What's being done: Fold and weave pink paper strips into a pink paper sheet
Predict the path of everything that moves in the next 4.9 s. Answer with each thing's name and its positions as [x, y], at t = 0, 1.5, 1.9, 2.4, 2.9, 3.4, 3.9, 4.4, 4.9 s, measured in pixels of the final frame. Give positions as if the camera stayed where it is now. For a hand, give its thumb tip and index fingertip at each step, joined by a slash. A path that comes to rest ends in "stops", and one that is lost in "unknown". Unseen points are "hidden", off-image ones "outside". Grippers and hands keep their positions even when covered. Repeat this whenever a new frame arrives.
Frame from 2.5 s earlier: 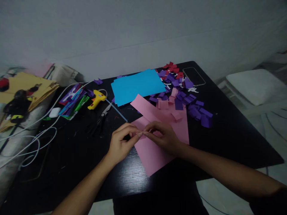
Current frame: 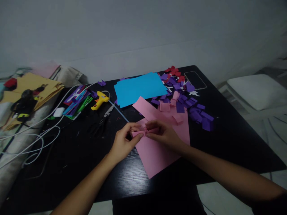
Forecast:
small folded pink paper piece: [143, 132] [141, 131] [141, 133] [142, 132] [142, 132] [148, 125] [149, 122] [155, 116] [157, 104]
black-handled scissors: [104, 120] [104, 120] [104, 120] [104, 120] [104, 120] [103, 117] [100, 126] [126, 125] [135, 119]
left hand: [143, 133]/[140, 127] [139, 129]/[136, 124] [142, 132]/[138, 125] [141, 131]/[138, 125] [141, 130]/[138, 124] [96, 129]/[95, 127] [95, 137]/[90, 139] [126, 142]/[119, 143] [132, 131]/[126, 135]
right hand: [145, 135]/[146, 126] [149, 134]/[147, 126] [145, 136]/[146, 131] [146, 136]/[149, 133] [146, 136]/[147, 138] [150, 127]/[151, 127] [152, 124]/[153, 121] [156, 115]/[156, 114] [162, 107]/[161, 109]

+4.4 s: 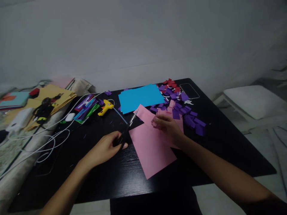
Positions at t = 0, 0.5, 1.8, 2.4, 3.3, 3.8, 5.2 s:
small folded pink paper piece: [152, 121] [154, 110] [155, 122] [155, 123] [154, 123] [154, 123] [150, 124]
black-handled scissors: [127, 128] [135, 124] [140, 131] [140, 131] [140, 131] [140, 131] [138, 125]
left hand: [127, 143]/[120, 145] [132, 135]/[127, 138] [132, 140]/[130, 142] [133, 138]/[130, 142] [134, 139]/[130, 143] [134, 139]/[130, 143] [131, 135]/[129, 136]
right hand: [154, 120]/[154, 120] [158, 113]/[158, 115] [153, 122]/[153, 120] [152, 121]/[153, 121] [153, 121]/[153, 121] [152, 121]/[153, 121] [150, 125]/[151, 122]

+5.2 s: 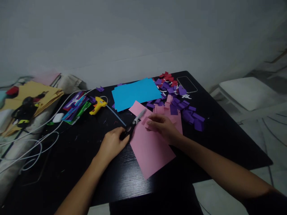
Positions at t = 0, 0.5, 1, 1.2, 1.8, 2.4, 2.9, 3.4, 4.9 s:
small folded pink paper piece: [146, 121] [144, 135] [145, 137] [146, 138] [145, 136] [145, 133] [145, 133] [145, 131] [146, 129]
black-handled scissors: [134, 124] [134, 132] stops
yellow hot glue gun: [99, 105] [99, 105] [99, 105] [99, 105] [98, 103] [91, 103] [104, 113] [114, 123] [121, 130]
left hand: [127, 134]/[125, 135] [131, 137]/[130, 135] [118, 123]/[118, 123] [102, 112]/[96, 106] [101, 109]/[95, 105] [97, 113]/[91, 104] [110, 117]/[112, 119] [122, 126]/[119, 132] [126, 134]/[125, 135]
right hand: [147, 122]/[147, 119] [143, 136]/[144, 128] [141, 138]/[142, 133] [141, 138]/[140, 133] [141, 135]/[142, 131] [143, 127]/[142, 130] [143, 129]/[141, 128] [143, 130]/[142, 127] [147, 124]/[147, 124]

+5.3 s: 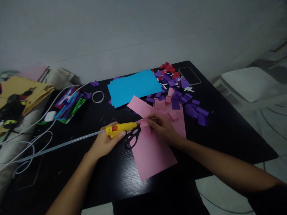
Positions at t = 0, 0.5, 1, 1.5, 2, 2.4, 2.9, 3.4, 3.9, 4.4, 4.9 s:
small folded pink paper piece: [146, 125] [145, 125] [145, 125] [145, 126] [143, 129] [143, 130] [143, 130] [144, 125] [143, 128] [141, 130] [140, 135]
yellow hot glue gun: [120, 128] [120, 128] [120, 128] [120, 129] [124, 130] [124, 130] [125, 131] [109, 124] [98, 118] [98, 122] [98, 122]
left hand: [124, 131]/[123, 134] [124, 131]/[124, 133] [124, 132]/[121, 135] [126, 132]/[125, 132] [127, 133]/[125, 134] [128, 133]/[124, 136] [129, 134]/[124, 137] [116, 127]/[117, 127] [97, 124]/[97, 120] [128, 134]/[128, 120] [137, 134]/[136, 129]
right hand: [147, 121]/[146, 121] [148, 121]/[146, 121] [148, 120]/[147, 120] [146, 120]/[146, 121] [145, 123]/[142, 124] [144, 124]/[141, 124] [144, 124]/[141, 124] [147, 121]/[145, 121] [146, 122]/[144, 122] [144, 125]/[142, 124] [144, 128]/[141, 128]

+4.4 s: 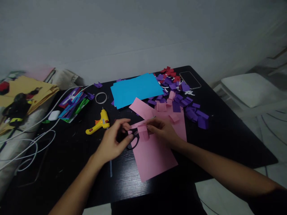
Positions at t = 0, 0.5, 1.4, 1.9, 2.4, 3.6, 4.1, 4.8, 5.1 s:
small folded pink paper piece: [143, 131] [142, 136] [141, 138] [141, 138] [141, 138] [143, 137] [141, 139] [141, 137] [140, 132]
left hand: [130, 135]/[130, 121] [139, 135]/[138, 129] [140, 136]/[140, 138] [140, 136]/[140, 138] [139, 135]/[140, 138] [129, 128]/[130, 136] [136, 134]/[137, 135] [138, 137]/[138, 132] [138, 136]/[138, 136]
right hand: [146, 126]/[144, 125] [145, 129]/[143, 129] [142, 136]/[143, 132] [141, 134]/[141, 137] [142, 135]/[142, 137] [143, 131]/[143, 133] [143, 135]/[139, 135] [143, 136]/[141, 131] [142, 134]/[142, 132]

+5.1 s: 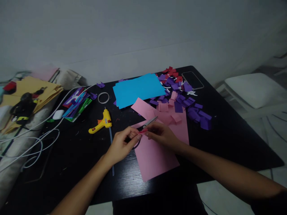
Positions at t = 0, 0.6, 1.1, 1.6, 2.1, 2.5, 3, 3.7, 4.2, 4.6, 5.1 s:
small folded pink paper piece: [142, 132] [134, 124] [125, 120] [125, 120] [125, 120] [125, 120] [125, 120] [138, 138] [145, 122] [156, 116] [158, 102]
black-handled scissors: [141, 128] [141, 128] [141, 128] [141, 128] [141, 128] [141, 128] [141, 128] [141, 128] [139, 131] [142, 128] [134, 117]
left hand: [140, 136]/[140, 136] [131, 127]/[130, 132] [125, 124]/[124, 124] [131, 132]/[131, 125] [134, 132]/[132, 125] [132, 128]/[131, 128] [123, 121]/[119, 111] [138, 136]/[137, 139] [138, 135]/[136, 130] [137, 137]/[134, 133] [129, 129]/[127, 126]
right hand: [144, 134]/[144, 132] [145, 132]/[146, 130] [145, 133]/[145, 133] [145, 134]/[144, 134] [145, 134]/[144, 134] [145, 134]/[144, 133] [144, 133]/[144, 133] [142, 142]/[139, 136] [149, 123]/[150, 120] [154, 114]/[155, 113] [162, 105]/[162, 106]

